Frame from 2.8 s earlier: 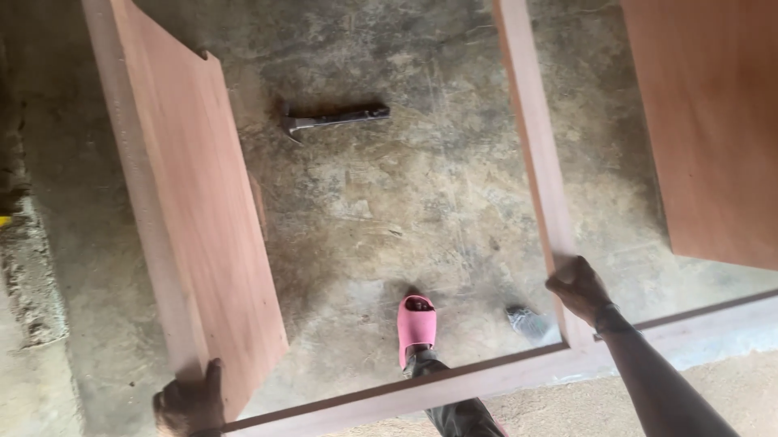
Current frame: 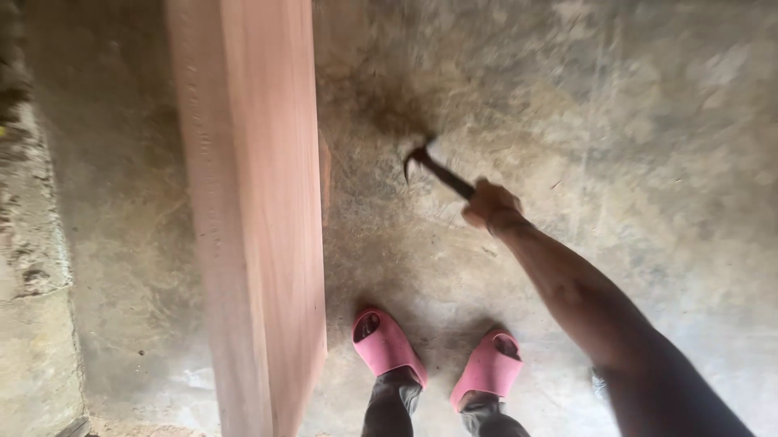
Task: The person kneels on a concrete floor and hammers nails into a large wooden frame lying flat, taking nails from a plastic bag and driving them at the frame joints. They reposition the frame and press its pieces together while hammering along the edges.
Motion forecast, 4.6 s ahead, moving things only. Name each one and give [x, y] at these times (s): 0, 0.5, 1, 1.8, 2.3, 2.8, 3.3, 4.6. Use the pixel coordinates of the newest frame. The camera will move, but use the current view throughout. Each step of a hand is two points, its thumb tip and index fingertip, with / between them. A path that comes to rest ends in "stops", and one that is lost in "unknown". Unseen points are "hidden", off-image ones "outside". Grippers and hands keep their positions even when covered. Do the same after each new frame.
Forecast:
large wooden frame: hidden [260, 212] [255, 341] [267, 374] [251, 218] [274, 186] [258, 127] [269, 95]
claw hammer: [450, 180] outside [500, 405] [412, 352] stops
right hand: [474, 212]/[478, 197] outside unknown

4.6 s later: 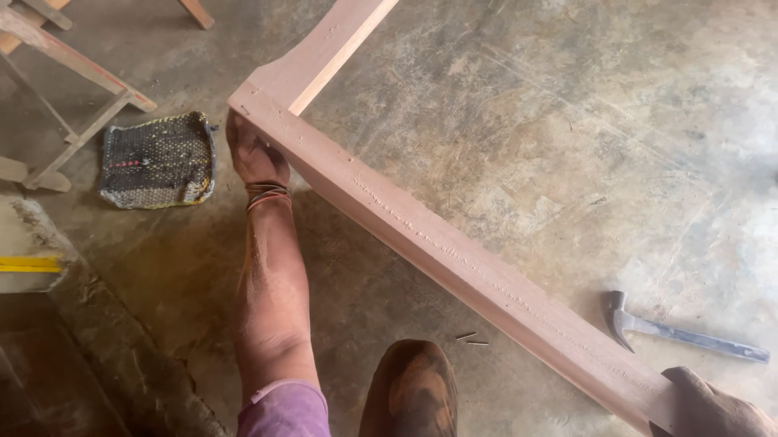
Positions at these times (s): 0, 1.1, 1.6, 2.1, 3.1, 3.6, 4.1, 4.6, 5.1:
large wooden frame: [425, 237] [417, 239] [420, 242] [421, 243] [496, 306] [477, 284] [628, 393] [697, 423] [699, 430]
left hand: [241, 115]/[238, 99] [227, 119]/[232, 104] [231, 124]/[228, 108] [228, 123]/[232, 106] [514, 315]/[528, 247] [560, 371]/[587, 340] [563, 368]/[596, 336] [578, 357]/[611, 325] [534, 339]/[580, 309]

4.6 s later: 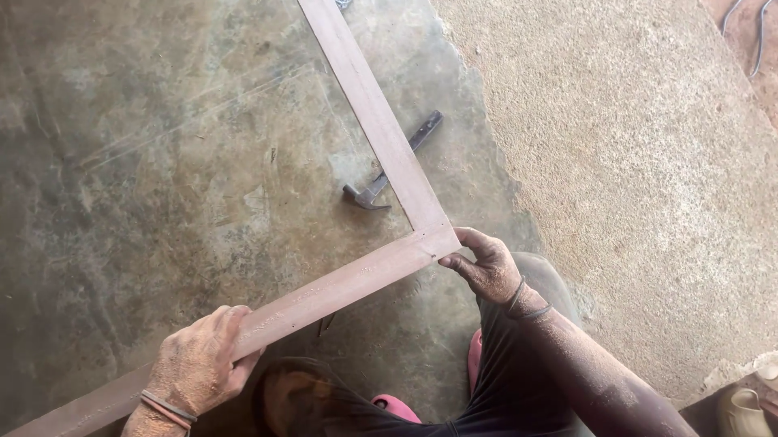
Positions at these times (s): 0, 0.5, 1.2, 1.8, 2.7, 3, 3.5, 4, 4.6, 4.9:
large wooden frame: [353, 282] [373, 272] [377, 273] [359, 281] [351, 287] [353, 288] [351, 291] [350, 293] [352, 291] [399, 264]
left hand: [256, 347]/[247, 306] [250, 356]/[244, 306] [260, 352]/[244, 306] [271, 345]/[254, 303] [270, 345]/[252, 307] [270, 349]/[252, 308] [270, 352]/[253, 311] [271, 349]/[255, 311] [315, 336]/[297, 283] [385, 290]/[368, 247]

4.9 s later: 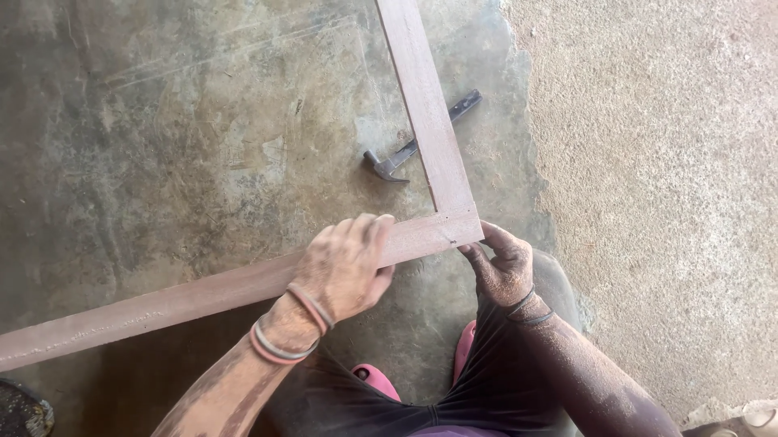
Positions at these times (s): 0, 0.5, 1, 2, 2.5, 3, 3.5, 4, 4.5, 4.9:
large wooden frame: [407, 239] [427, 234] [423, 233] [428, 236] [439, 224] [434, 215] stops
claw hammer: [407, 152] [407, 152] [407, 152] [407, 152] [407, 152] [407, 152] [441, 128] [478, 166] [470, 183] [477, 183]
left hand: [388, 263]/[379, 216] [400, 268]/[394, 226] [413, 260]/[401, 220] [411, 260]/[401, 228] [418, 259]/[415, 224] [419, 266]/[417, 223] [415, 270]/[417, 216] [414, 269]/[416, 219] [414, 271]/[408, 217] [414, 270]/[410, 213]
right hand: [462, 244]/[465, 221] [458, 244]/[461, 223] [456, 245]/[457, 225] [456, 251]/[451, 229] [485, 247]/[480, 220] [473, 158]/[475, 145] [429, 147]/[415, 132] [461, 178]/[466, 170] [467, 197]/[467, 189] [478, 197]/[477, 191]

